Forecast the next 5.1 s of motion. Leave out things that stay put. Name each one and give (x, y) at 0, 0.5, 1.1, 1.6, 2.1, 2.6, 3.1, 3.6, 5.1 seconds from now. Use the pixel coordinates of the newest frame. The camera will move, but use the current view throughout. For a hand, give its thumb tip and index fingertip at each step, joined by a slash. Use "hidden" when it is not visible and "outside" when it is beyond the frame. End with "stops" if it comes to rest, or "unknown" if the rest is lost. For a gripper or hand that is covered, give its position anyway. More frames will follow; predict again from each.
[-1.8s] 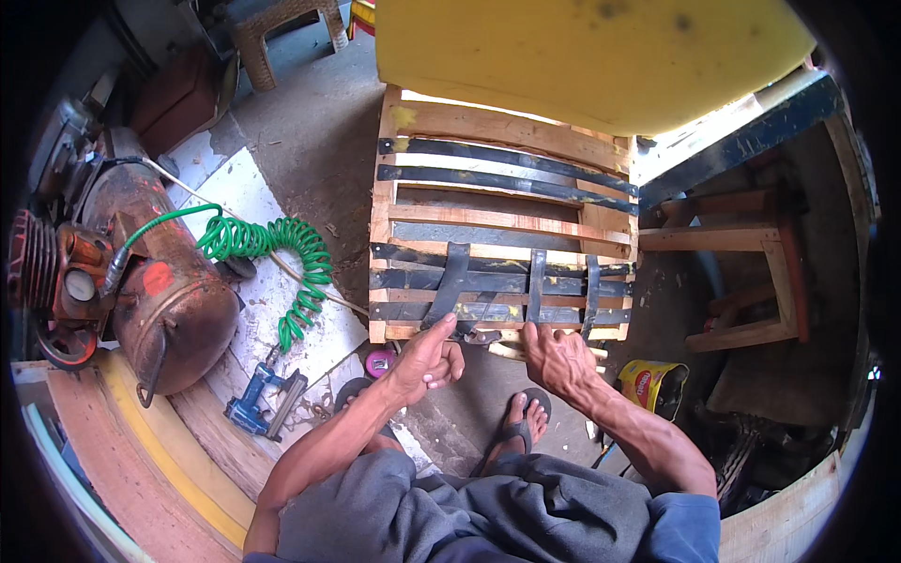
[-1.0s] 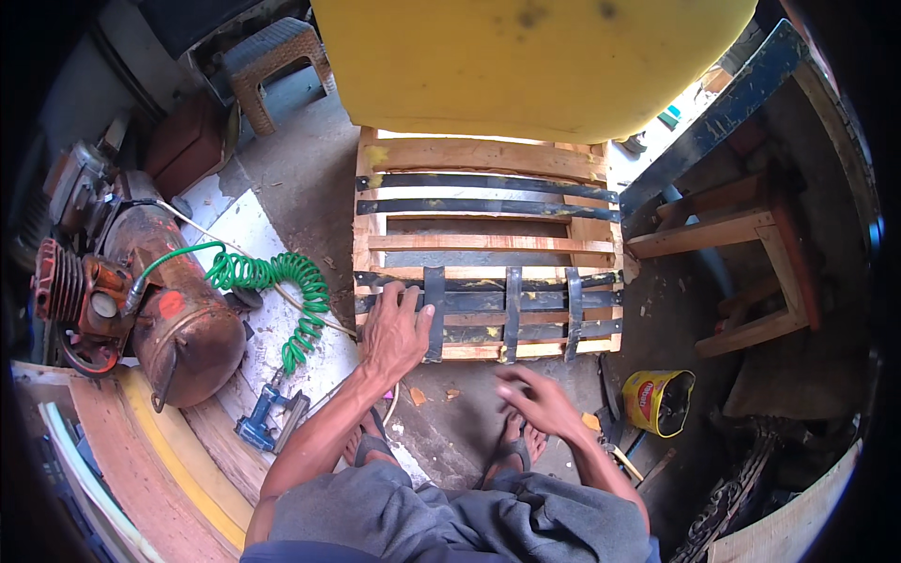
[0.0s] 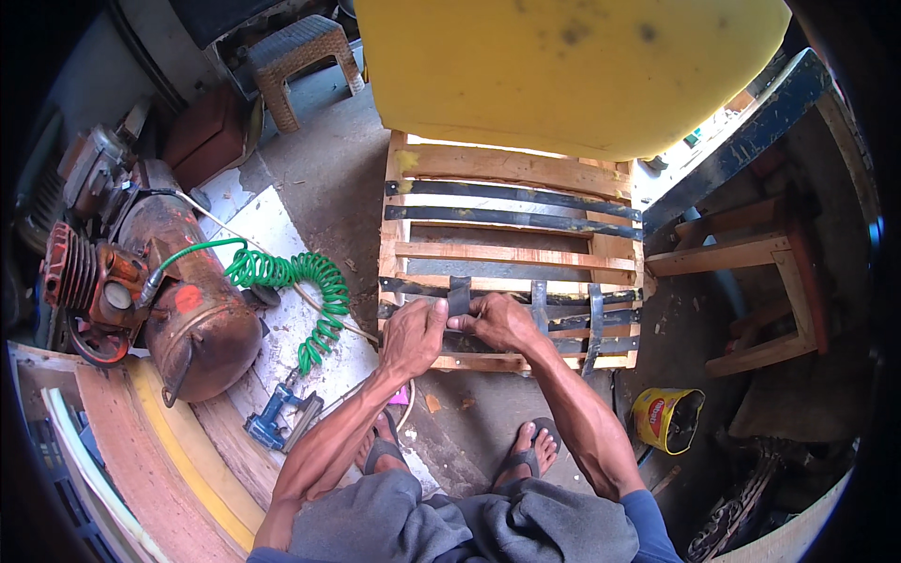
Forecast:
wide short black rubber strap: (459, 301) (461, 314) (456, 317) (456, 315) (458, 322) stops
left hand: (441, 300)/(434, 321) (432, 352)/(430, 348) (456, 336)/(445, 353) (446, 336)/(442, 354) (449, 363)/(442, 378) (437, 351)/(432, 348) (443, 345)/(441, 346) (451, 353)/(448, 346) (438, 343)/(440, 334)
right hand: (450, 319)/(463, 318) (449, 327)/(472, 334) (441, 320)/(475, 336) (447, 292)/(480, 296) (471, 321)/(487, 322) (455, 372)/(458, 381) (461, 360)/(462, 375) (460, 353)/(461, 367) (488, 401)/(496, 408)

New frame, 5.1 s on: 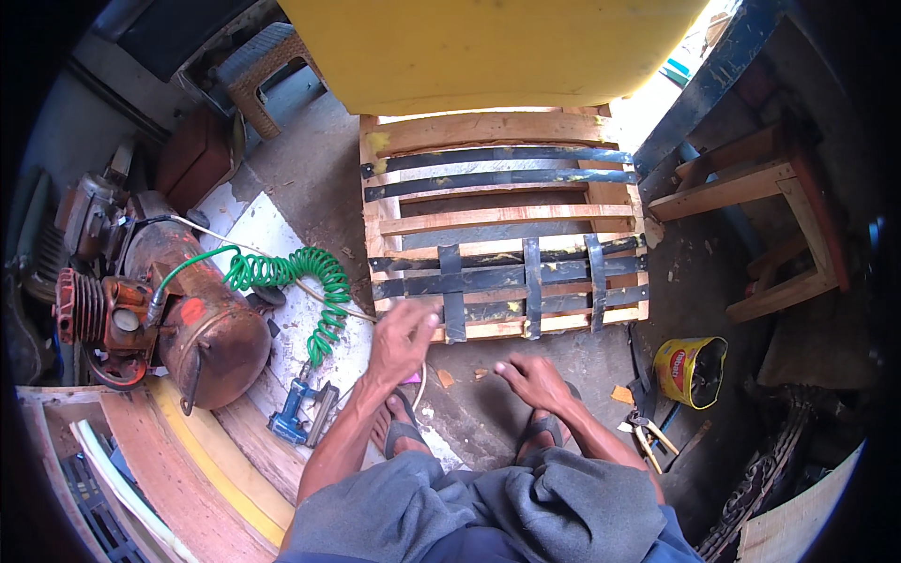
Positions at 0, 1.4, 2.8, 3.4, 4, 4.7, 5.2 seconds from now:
pincers with cream handles: (646, 438) (646, 438) (534, 388) (462, 357) (464, 359) (525, 397) (605, 420)
left hand: (435, 315)/(437, 306) (396, 304)/(400, 294) (459, 254)/(445, 303) (466, 257)/(451, 305) (467, 257)/(456, 302) (453, 305)/(455, 303) (448, 367)/(453, 337)
right hand: (498, 369)/(508, 375) (624, 468)/(641, 464) (534, 422)/(530, 400) (472, 388)/(463, 357) (461, 374)/(466, 389) (529, 414)/(539, 406) (596, 436)/(610, 429)

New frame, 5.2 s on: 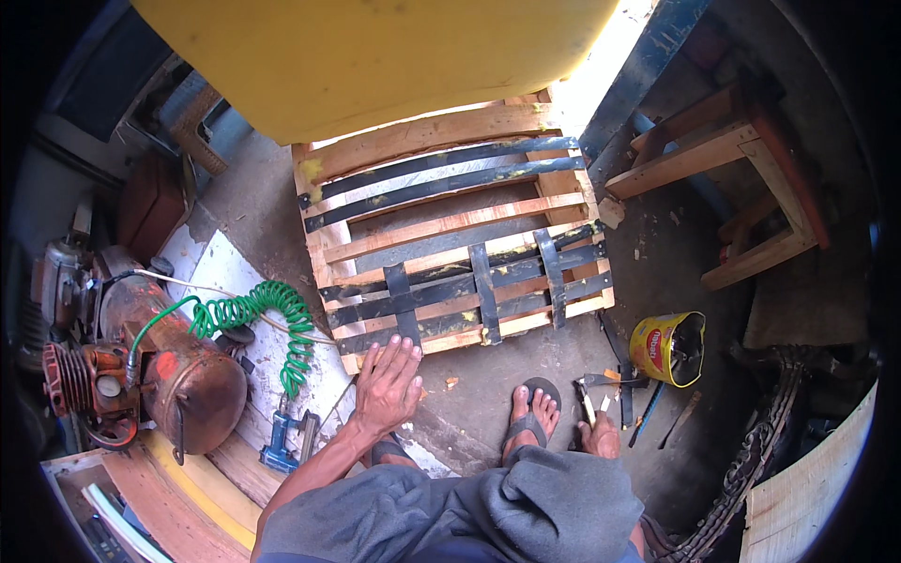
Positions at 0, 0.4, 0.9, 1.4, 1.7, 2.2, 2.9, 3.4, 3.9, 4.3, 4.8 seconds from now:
narrow short black rubber strap: (486, 291) (486, 291) (484, 291) (485, 275) (485, 263) (488, 240) (479, 233) (480, 232) (474, 232) (480, 230) (486, 243)
left hand: (415, 380)/(415, 350) (419, 378)/(413, 347) (411, 363)/(408, 344) (475, 326)/(466, 301) (475, 313)/(464, 289) (480, 275)/(468, 267) (433, 276)/(445, 279) (430, 280)/(441, 290) (431, 280)/(444, 289) (429, 278)/(438, 296) (425, 277)/(435, 299)
right hand: (581, 422)/(595, 412) (496, 337)/(495, 357) (499, 324)/(507, 334) (490, 295)/(500, 295) (490, 272)/(496, 273) (491, 237)/(499, 243) (483, 227)/(484, 226) (487, 227)/(486, 228) (481, 221)/(479, 224) (486, 226)/(480, 231) (498, 241)/(498, 236)

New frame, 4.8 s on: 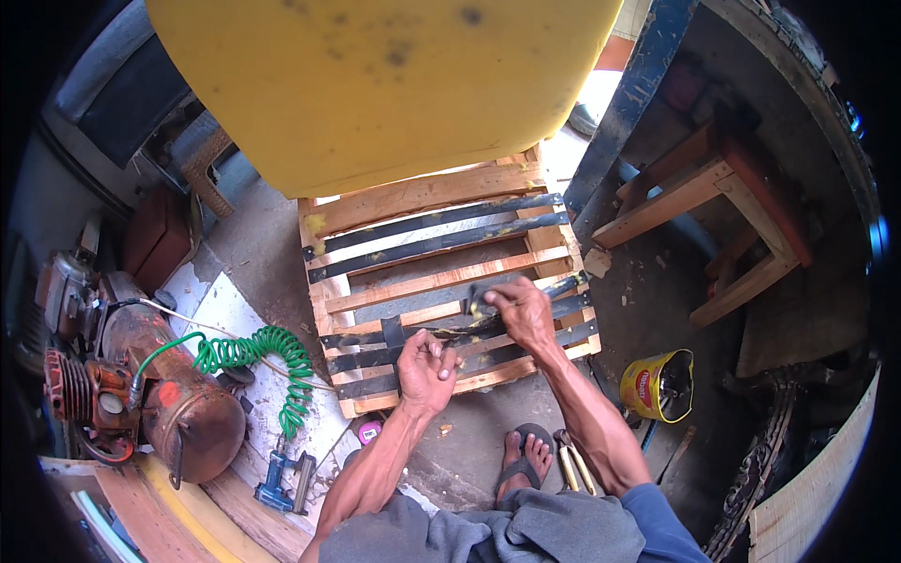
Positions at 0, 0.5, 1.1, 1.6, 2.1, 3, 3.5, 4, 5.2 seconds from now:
narrow short black rubber strap: (477, 300) (463, 321) (458, 315) (473, 334) (475, 297) (470, 321) (472, 331) (475, 347) (471, 342)
left hand: (421, 332)/(429, 352) (420, 331)/(429, 350) (422, 332)/(431, 350) (423, 330)/(431, 350) (422, 331)/(430, 354) (481, 349)/(463, 344) (477, 337)/(462, 343) (493, 392)/(478, 391) (470, 389)/(461, 367)
right hand: (488, 298)/(489, 293) (466, 320)/(466, 315) (465, 290)/(459, 304) (479, 348)/(475, 344) (477, 306)/(480, 297) (472, 324)/(475, 327) (499, 337)/(500, 344) (485, 370)/(492, 386) (472, 356)/(485, 358)

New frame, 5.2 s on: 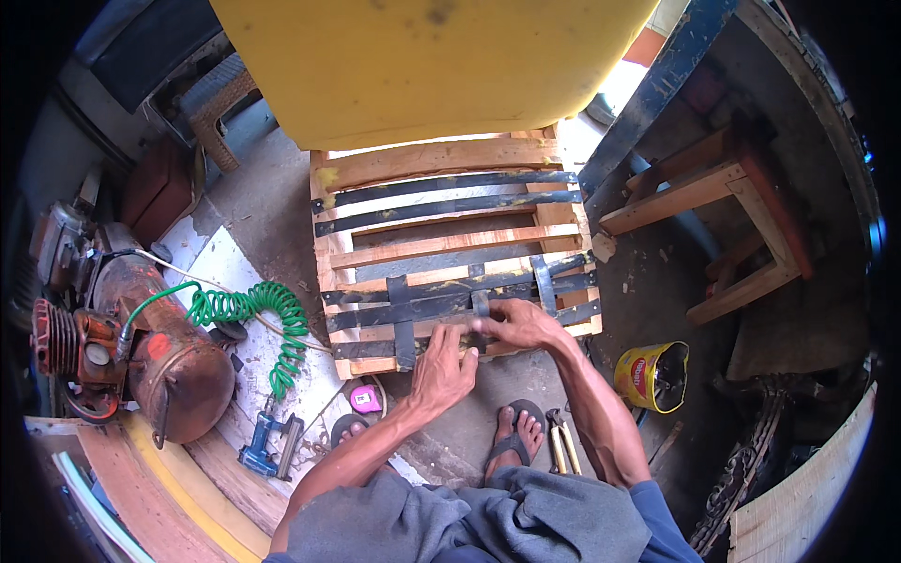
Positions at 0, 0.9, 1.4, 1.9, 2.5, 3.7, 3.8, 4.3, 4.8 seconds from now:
narrow short black rubber strap: (545, 291) (551, 292) (557, 251) (555, 265) (548, 276) (548, 298) stops
blue pneumatic staple gun: (269, 443) (269, 443) (269, 443) (269, 443) (269, 443) (272, 438) (272, 434) (279, 430) (421, 348)
left hand: (474, 353)/(467, 329) (532, 330)/(532, 317) (517, 292)/(527, 284) (515, 291)/(527, 292) (535, 301)/(540, 294) (285, 438)/(283, 443) (279, 432)/(275, 436) (272, 404)/(275, 421) (481, 470)/(458, 439)
right hand: (479, 319)/(490, 324) (544, 321)/(553, 319) (557, 260)/(559, 253) (548, 281)/(554, 279) (543, 298)/(551, 278) (558, 334)/(562, 325) (534, 343)/(535, 333) (402, 397)/(389, 372) (458, 370)/(437, 358)

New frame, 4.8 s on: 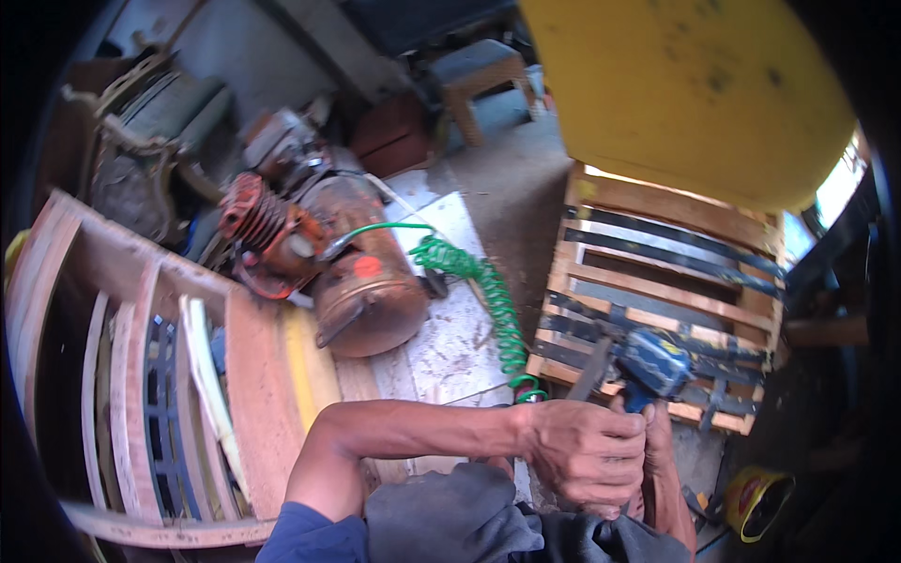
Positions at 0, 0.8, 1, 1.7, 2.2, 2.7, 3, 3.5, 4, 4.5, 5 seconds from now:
blue pneumatic staple gun: (633, 377) (709, 465) (712, 454) (726, 465) (716, 456) (718, 446) (725, 451) (725, 450) (720, 461) (708, 454) (732, 476)
green coiled air hose: (493, 293) (513, 317) (512, 318) (511, 317) (511, 319) (508, 321) (509, 318) (507, 319) (506, 321) (516, 315) (524, 324)
left hand: (622, 500)/(623, 465) (665, 425)/(706, 405) (667, 423)/(705, 409) (707, 429)/(700, 450) (693, 441)/(698, 438) (695, 436)/(705, 433) (699, 440)/(702, 436) (700, 434)/(703, 435) (703, 429)/(695, 453) (698, 409)/(691, 450) (668, 493)/(667, 490)
right hand: (644, 410)/(626, 394) (694, 473)/(693, 478) (699, 467)/(700, 470) (712, 475)/(717, 463) (707, 470)/(710, 465) (711, 458)/(711, 463) (712, 465)/(712, 471) (713, 462)/(713, 468) (712, 469)/(713, 454) (693, 467)/(695, 446) (732, 484)/(733, 469)

